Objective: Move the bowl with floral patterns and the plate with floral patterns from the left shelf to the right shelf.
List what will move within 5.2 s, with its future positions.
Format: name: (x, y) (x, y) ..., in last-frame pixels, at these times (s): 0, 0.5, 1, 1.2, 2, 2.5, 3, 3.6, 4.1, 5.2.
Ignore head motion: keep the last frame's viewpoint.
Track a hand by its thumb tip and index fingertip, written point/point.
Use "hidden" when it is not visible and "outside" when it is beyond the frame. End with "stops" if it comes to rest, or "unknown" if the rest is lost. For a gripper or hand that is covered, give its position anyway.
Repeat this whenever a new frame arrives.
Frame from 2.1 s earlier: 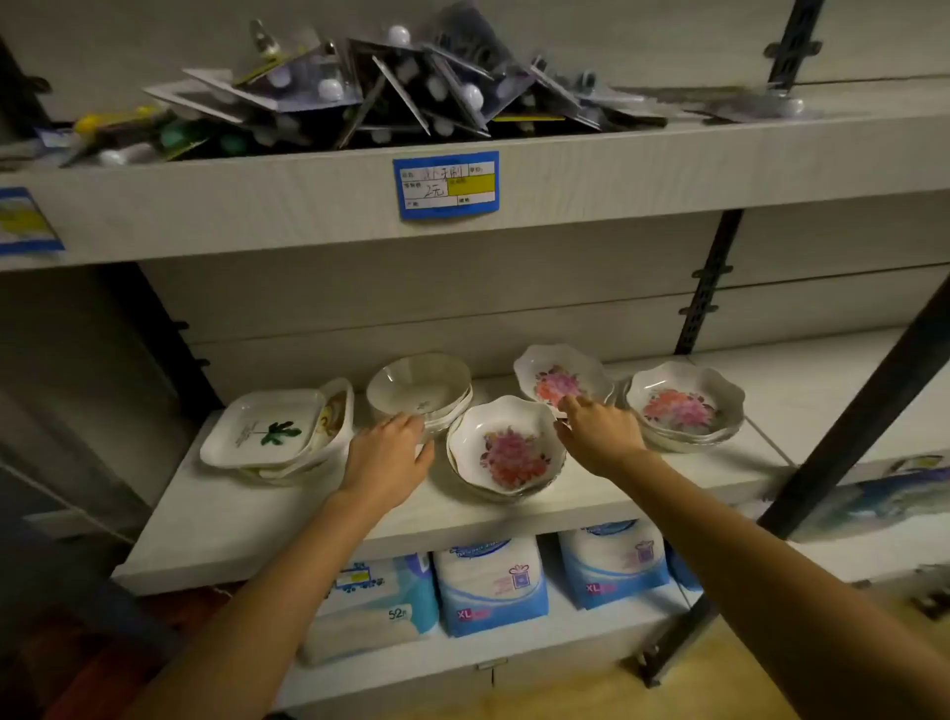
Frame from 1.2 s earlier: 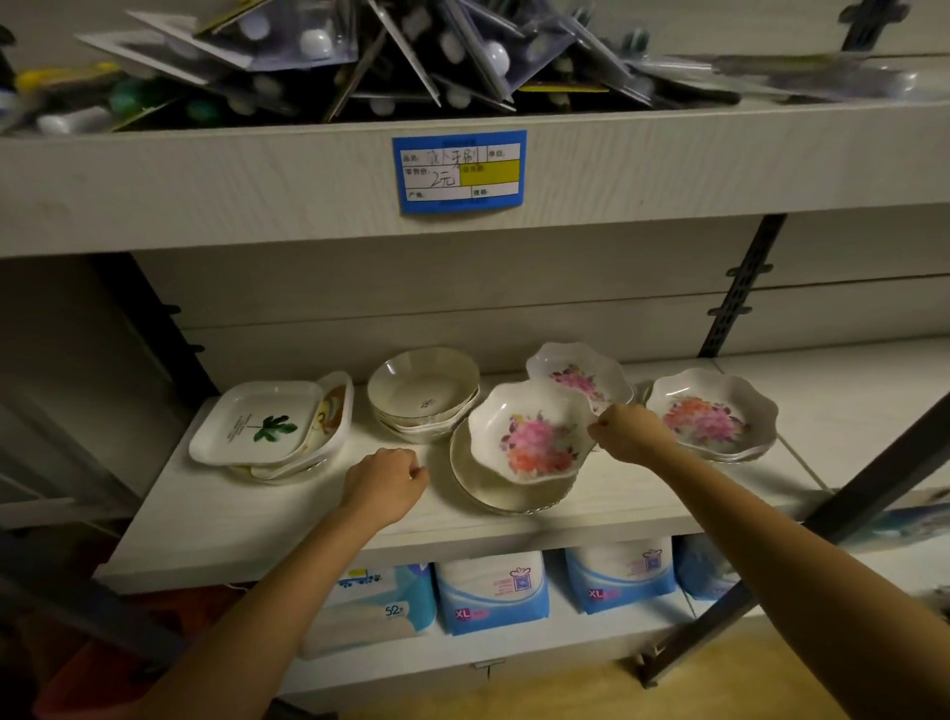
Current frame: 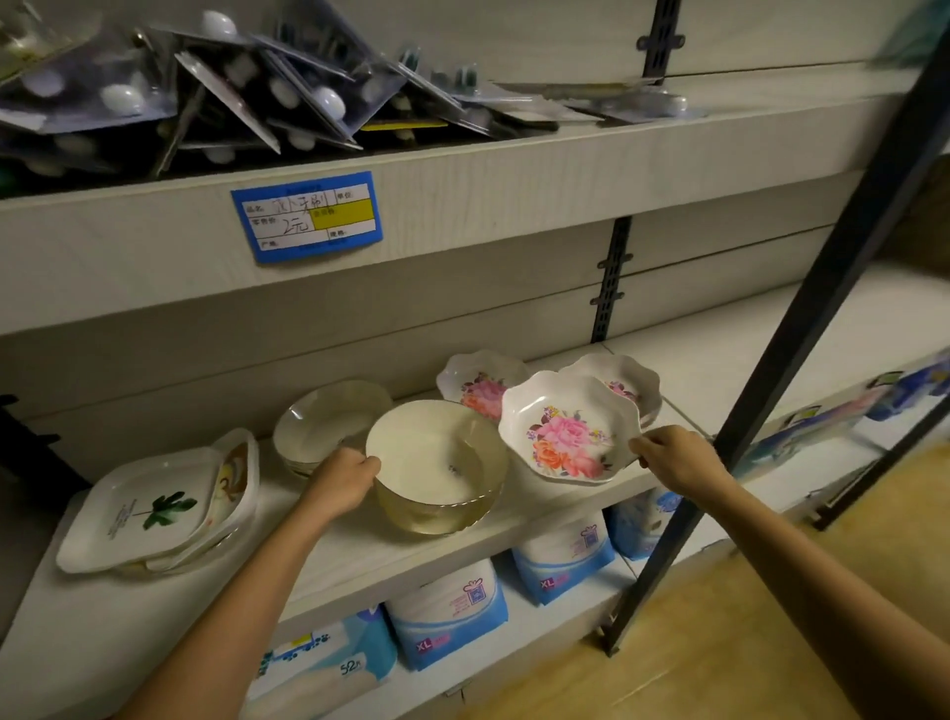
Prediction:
scalloped floral plate: (570, 428) (736, 476) outside outside outside (910, 315) (849, 305) (795, 317) (776, 316) (776, 316)
cream bowl with small flower: (435, 454) (553, 469) (744, 474) (819, 475) (864, 377) (773, 345) (714, 344) (730, 335) stops
left hand: (373, 461)/(371, 483) (487, 457)/(482, 480) (685, 460)/(678, 477) (754, 463)/(763, 486) (842, 376)/(861, 399) (769, 352)/(793, 364) (722, 356)/(748, 360) (753, 330)/(768, 350) (783, 333)/(779, 345) (802, 512)/(781, 528)
right hand: (627, 438)/(633, 465) (814, 502)/(818, 542) outside outside outside outside (888, 304)/(912, 314) (834, 312)/(844, 324) (848, 295)/(833, 286) (841, 434)/(816, 435)

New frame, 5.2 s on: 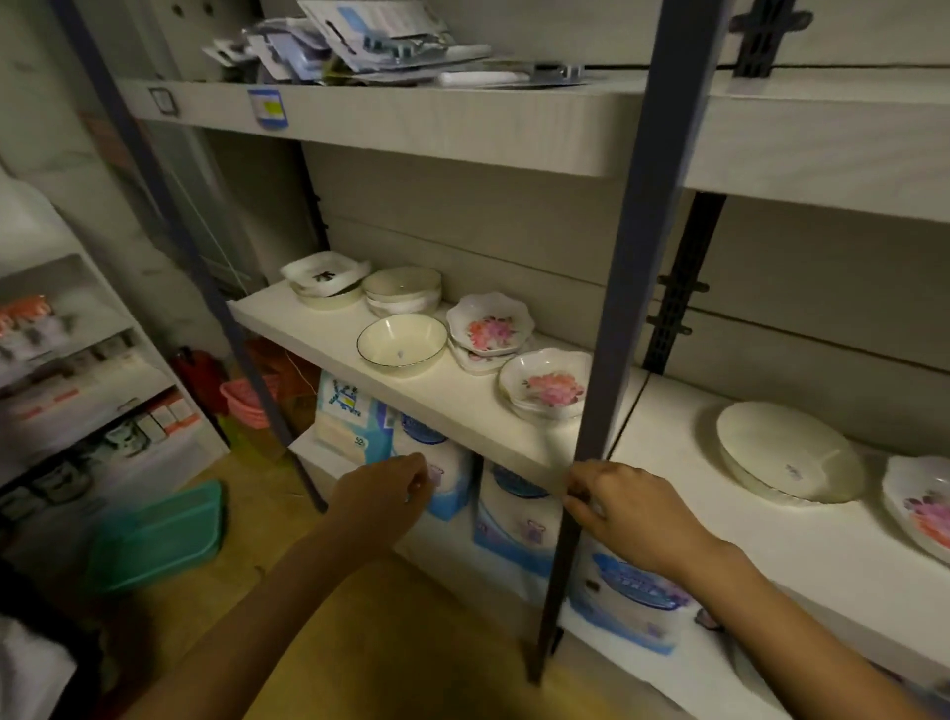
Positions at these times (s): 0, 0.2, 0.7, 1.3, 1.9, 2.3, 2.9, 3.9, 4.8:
scalloped floral plate: (490, 324) (490, 324) (490, 324) (490, 324) (488, 324) (481, 322) (474, 315) (447, 454) outside
cream bowl with small flower: (401, 343) (401, 343) (401, 343) (401, 343) (401, 343) (401, 343) (398, 342) (435, 385) (582, 562)
left hand: (436, 471)/(427, 474) (384, 454)/(377, 456) (343, 384)/(337, 391) (359, 310)/(352, 318) (364, 305)/(342, 306) (348, 312)/(325, 314) (366, 338)/(358, 345) (407, 351)/(393, 360) (528, 500)/(501, 519)
right hand: (562, 491)/(562, 485) (503, 471)/(506, 456) (449, 400)/(458, 391) (467, 344)/(478, 355) (489, 337)/(489, 357) (475, 331)/(500, 339) (486, 341)/(497, 345) (470, 545)/(492, 546) outside

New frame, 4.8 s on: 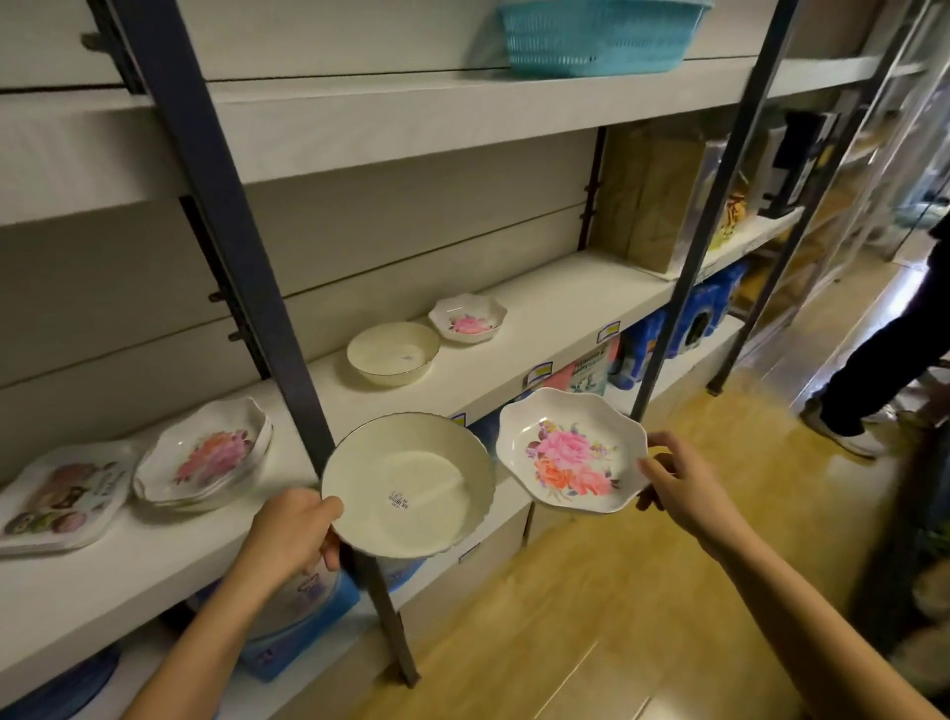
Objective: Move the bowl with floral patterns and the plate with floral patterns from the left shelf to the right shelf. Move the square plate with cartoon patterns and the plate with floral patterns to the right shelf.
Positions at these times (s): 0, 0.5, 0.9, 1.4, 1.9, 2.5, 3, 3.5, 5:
scalloped floral plate: (573, 450) (562, 349) (524, 313) (476, 303) (469, 314) stops
cream bowl with small flower: (408, 484) (423, 395) (413, 368) (399, 353) (385, 359) (384, 351) (392, 347) stops
left hand: (338, 501)/(339, 533) (377, 409)/(387, 429) (381, 376)/(391, 397) (383, 371)/(406, 380) (369, 374)/(397, 389) (366, 362)/(392, 374) (375, 346)/(400, 361) (403, 347)/(407, 360) outside
right hand: (640, 455)/(632, 443) (608, 345)/(605, 336) (563, 306)/(559, 303) (511, 293)/(510, 292) (503, 299)/(501, 299) (510, 282)/(508, 284) (519, 289)/(510, 291) (499, 296)/(487, 300) (191, 531)/(173, 529)

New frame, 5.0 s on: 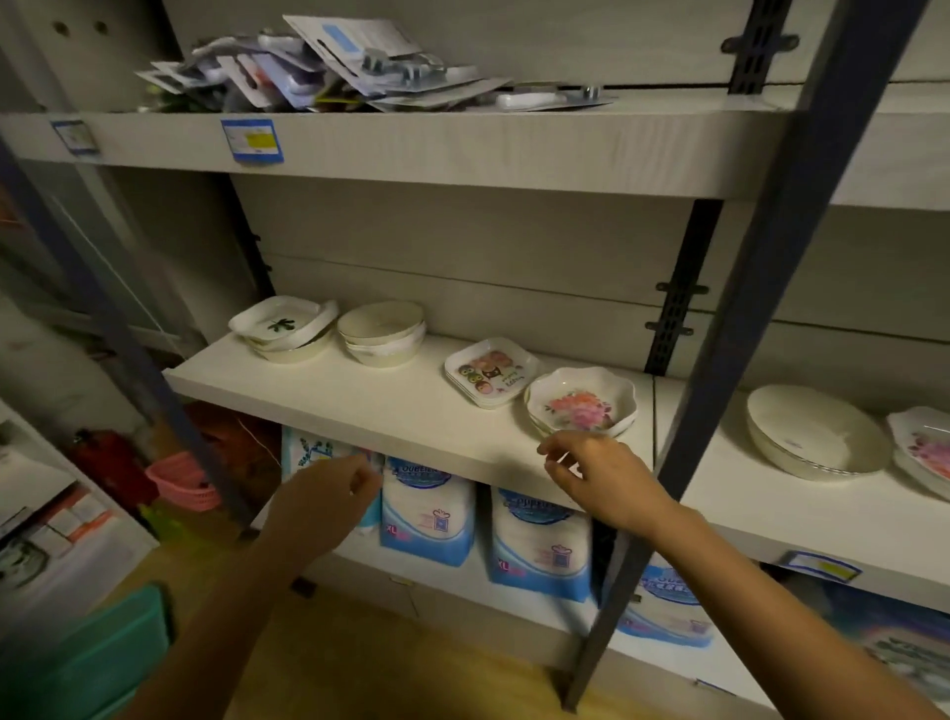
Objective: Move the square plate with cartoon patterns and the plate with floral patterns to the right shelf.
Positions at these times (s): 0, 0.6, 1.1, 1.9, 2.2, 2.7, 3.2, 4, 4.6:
scalloped floral plate: (580, 404) (580, 404) (580, 404) (579, 402) (571, 385) (555, 401) (551, 404) (542, 460) (823, 699)
square owl cartoon plate: (491, 370) (491, 370) (491, 370) (491, 370) (491, 370) (494, 372) (484, 364) (451, 383) (578, 518)
left hand: (377, 465)/(368, 484) (410, 362)/(402, 372) (427, 346)/(416, 356) (420, 352)/(410, 363) (434, 348)/(415, 359) (449, 354)/(446, 353) (449, 347)/(435, 358) (399, 366)/(379, 378) (499, 494)/(477, 521)
right hand: (545, 459)/(535, 446) (540, 399)/(542, 392) (593, 395)/(617, 404) (601, 412)/(621, 421) (594, 392)/(602, 415) (582, 417)/(577, 439) (579, 423)/(574, 448) (579, 501)/(568, 537) outside

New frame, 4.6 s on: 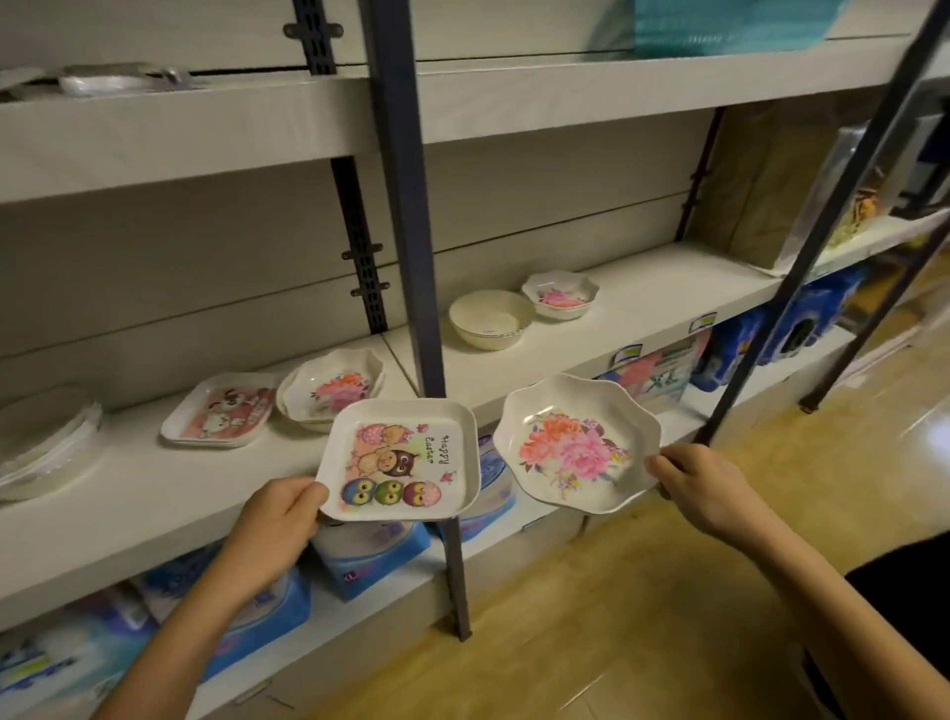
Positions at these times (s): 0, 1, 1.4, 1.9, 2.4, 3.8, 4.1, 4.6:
scalloped floral plate: (577, 442) (655, 299) (604, 278) (560, 289) (547, 293) stops
square owl cartoon plate: (398, 459) (526, 319) (513, 299) (512, 297) (514, 290) (630, 279) (621, 279) (621, 279)
left hand: (321, 489)/(317, 521) (488, 336)/(503, 352) (480, 327)/(501, 327) (529, 356)/(521, 342) (494, 323)/(517, 319) (622, 282)/(630, 292) (624, 273)/(609, 286) (611, 274)/(601, 288)
right hand: (647, 453)/(661, 494) (703, 301)/(708, 325) (647, 271)/(651, 290) (594, 265)/(598, 281) (592, 266)/(600, 278) (772, 208)/(716, 244) (728, 234)/(709, 244) (672, 255)/(651, 257)

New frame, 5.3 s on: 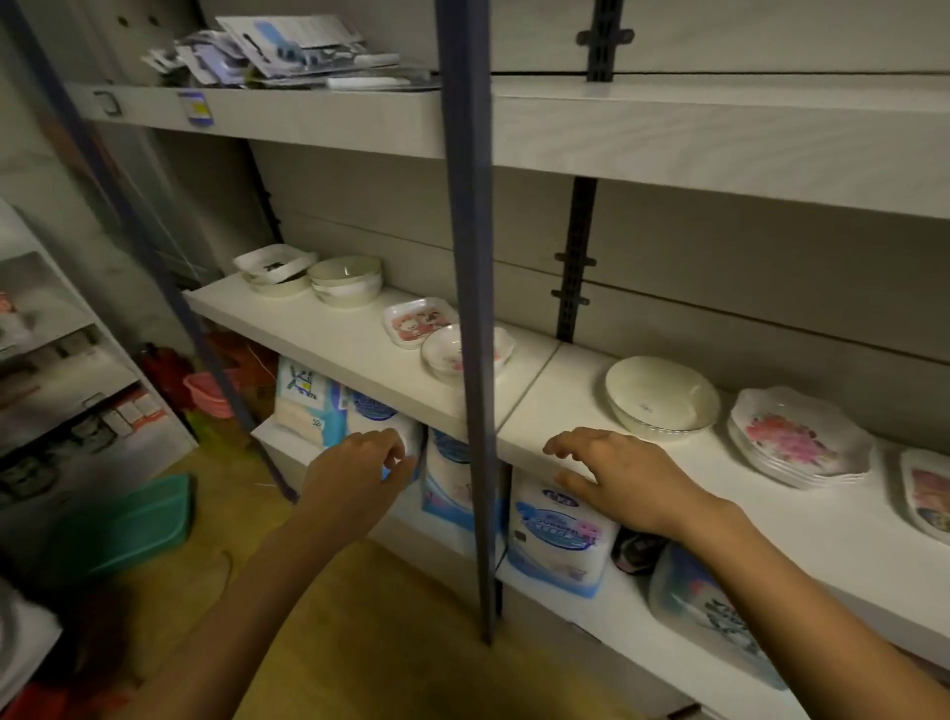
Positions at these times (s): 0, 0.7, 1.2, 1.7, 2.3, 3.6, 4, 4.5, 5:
scalloped floral plate: (457, 352) (457, 352) (457, 352) (457, 352) (468, 355) (417, 354) (408, 354) (386, 377) (412, 438)
square pink dog cartoon plate: (420, 321) (420, 321) (420, 321) (420, 321) (420, 321) (417, 322) (405, 304) (378, 310) (394, 350)
left hand: (412, 447)/(400, 454) (311, 358)/(306, 362) (343, 310)/(338, 314) (347, 290)/(344, 296) (332, 297)/(330, 301) (382, 306)/(374, 315) (373, 287)/(360, 296) (342, 287)/(331, 297) (348, 316)/(344, 331)
right hand: (549, 461)/(535, 435) (381, 356)/(377, 343) (403, 329)/(408, 321) (451, 336)/(468, 343) (472, 365)/(490, 378) (427, 359)/(424, 376) (417, 359)/(411, 380) (387, 389)/(387, 410) (416, 468)/(415, 493)

